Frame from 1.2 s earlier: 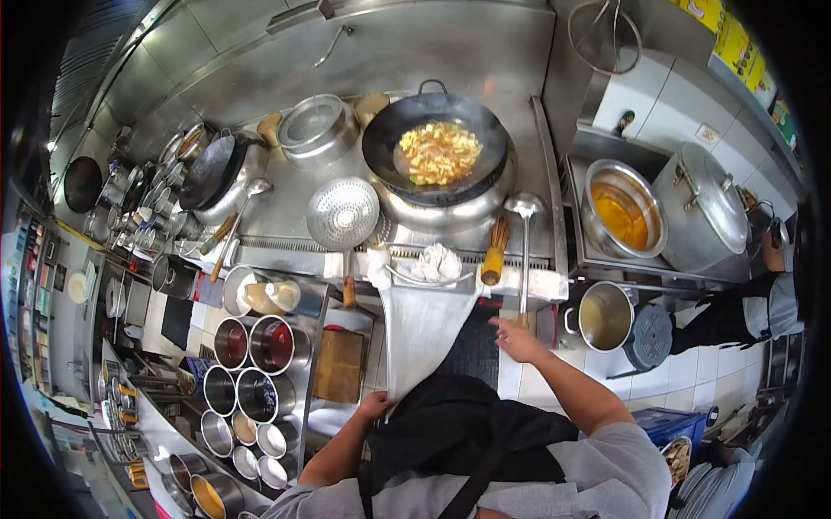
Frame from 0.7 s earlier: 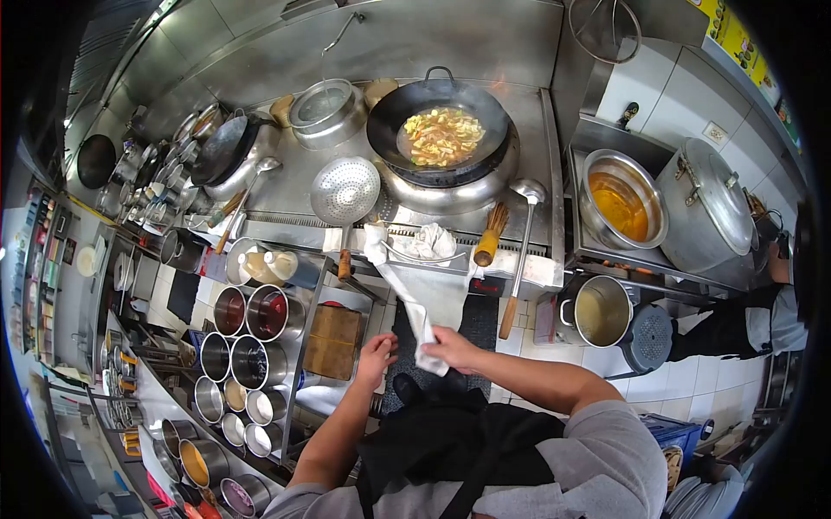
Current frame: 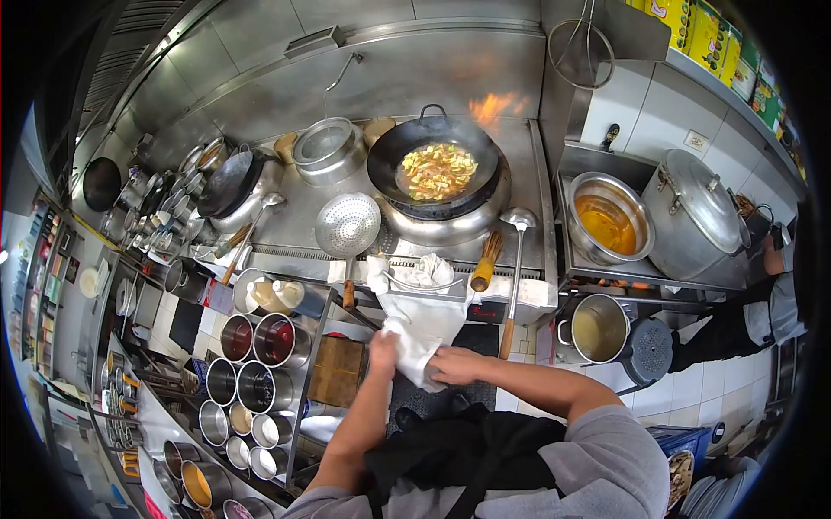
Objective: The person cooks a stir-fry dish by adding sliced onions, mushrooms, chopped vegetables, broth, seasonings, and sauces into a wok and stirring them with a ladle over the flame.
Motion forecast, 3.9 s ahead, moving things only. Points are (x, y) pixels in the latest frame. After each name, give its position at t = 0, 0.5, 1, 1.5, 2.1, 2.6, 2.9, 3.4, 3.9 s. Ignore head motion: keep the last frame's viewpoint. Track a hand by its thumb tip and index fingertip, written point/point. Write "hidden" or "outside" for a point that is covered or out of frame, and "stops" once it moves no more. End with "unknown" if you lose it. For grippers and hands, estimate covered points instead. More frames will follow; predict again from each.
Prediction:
white hanging towel: (419, 336) (428, 313) stops
left hand: (392, 334)/(387, 330) (363, 438)/(365, 442) (339, 376)/(340, 373) (349, 384)/(351, 386) (348, 376)/(351, 379) (351, 403)/(354, 401) (362, 418)/(363, 417) (370, 403)/(371, 400) (370, 403)/(373, 398)
right hand: (434, 379)/(422, 362) (538, 391)/(516, 407) (464, 367)/(451, 381) (401, 378)/(391, 370) (496, 425)/(497, 418) (491, 376)/(491, 371) (500, 396)/(498, 386) (517, 396)/(511, 384) (515, 401)/(514, 395)

